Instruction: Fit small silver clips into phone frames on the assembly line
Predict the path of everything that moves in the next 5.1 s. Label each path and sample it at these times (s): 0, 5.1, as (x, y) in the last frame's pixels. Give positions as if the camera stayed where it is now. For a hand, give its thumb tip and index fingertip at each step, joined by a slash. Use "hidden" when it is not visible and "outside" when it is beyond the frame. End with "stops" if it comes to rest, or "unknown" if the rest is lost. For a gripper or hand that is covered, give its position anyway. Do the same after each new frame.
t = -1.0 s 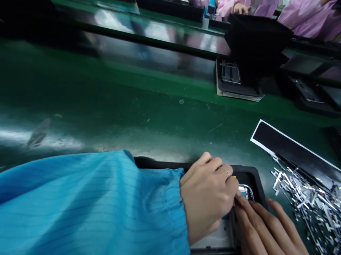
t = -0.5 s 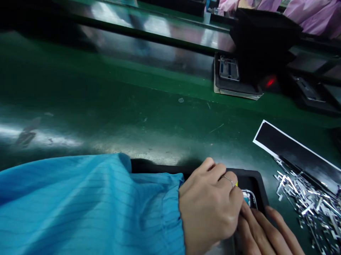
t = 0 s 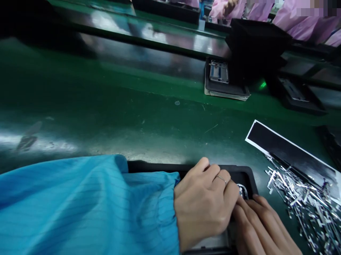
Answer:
silver phone frame: (234, 205) (27, 109)
left hand: (230, 187)/(226, 194) (162, 75)/(157, 75)

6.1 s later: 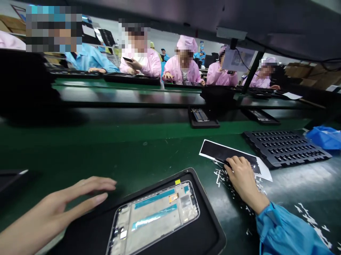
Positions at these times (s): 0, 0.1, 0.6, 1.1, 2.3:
small silver clip strip: hidden hidden (234, 164) (236, 168) (236, 186)
left hand: (101, 196)/(112, 189) (115, 190)/(125, 184) (180, 194)/(185, 201) (228, 180)/(231, 173) (234, 186)/(237, 189)
right hand: (225, 165)/(227, 162) (225, 165)/(227, 162) (233, 162)/(233, 160) (242, 166)/(242, 162) (240, 185)/(238, 193)

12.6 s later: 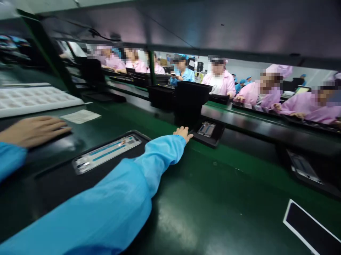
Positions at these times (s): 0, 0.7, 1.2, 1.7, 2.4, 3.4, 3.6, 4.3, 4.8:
black tray: (207, 132) (204, 177) outside outside stops
silver phone frame: (207, 129) (209, 173) outside outside stops

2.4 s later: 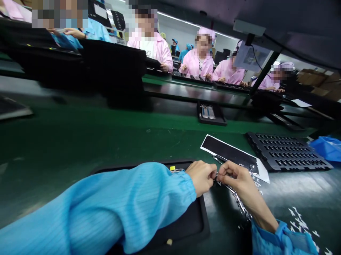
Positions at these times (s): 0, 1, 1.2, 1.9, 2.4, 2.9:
small silver clip strip: (217, 175) (221, 162) (221, 165) (206, 178) (203, 186) (209, 192)
left hand: (209, 180)/(214, 181) (213, 168)/(214, 168) (221, 160)/(219, 171) (206, 174)/(206, 181) (198, 185)/(202, 192) (207, 199)/(207, 203)
right hand: (219, 175)/(220, 176) (231, 165)/(229, 171) (226, 175)/(224, 174) (212, 187)/(208, 182) (207, 188)/(205, 194) (213, 187)/(213, 196)

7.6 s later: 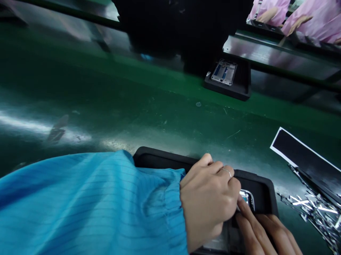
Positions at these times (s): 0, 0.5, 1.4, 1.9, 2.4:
silver phone frame: (226, 220) (225, 223) (220, 219) (216, 221) (217, 220)
left hand: (229, 189)/(226, 201) (233, 192)/(228, 200) (231, 185)/(230, 195) (242, 196)/(233, 195) (240, 197)/(229, 191)

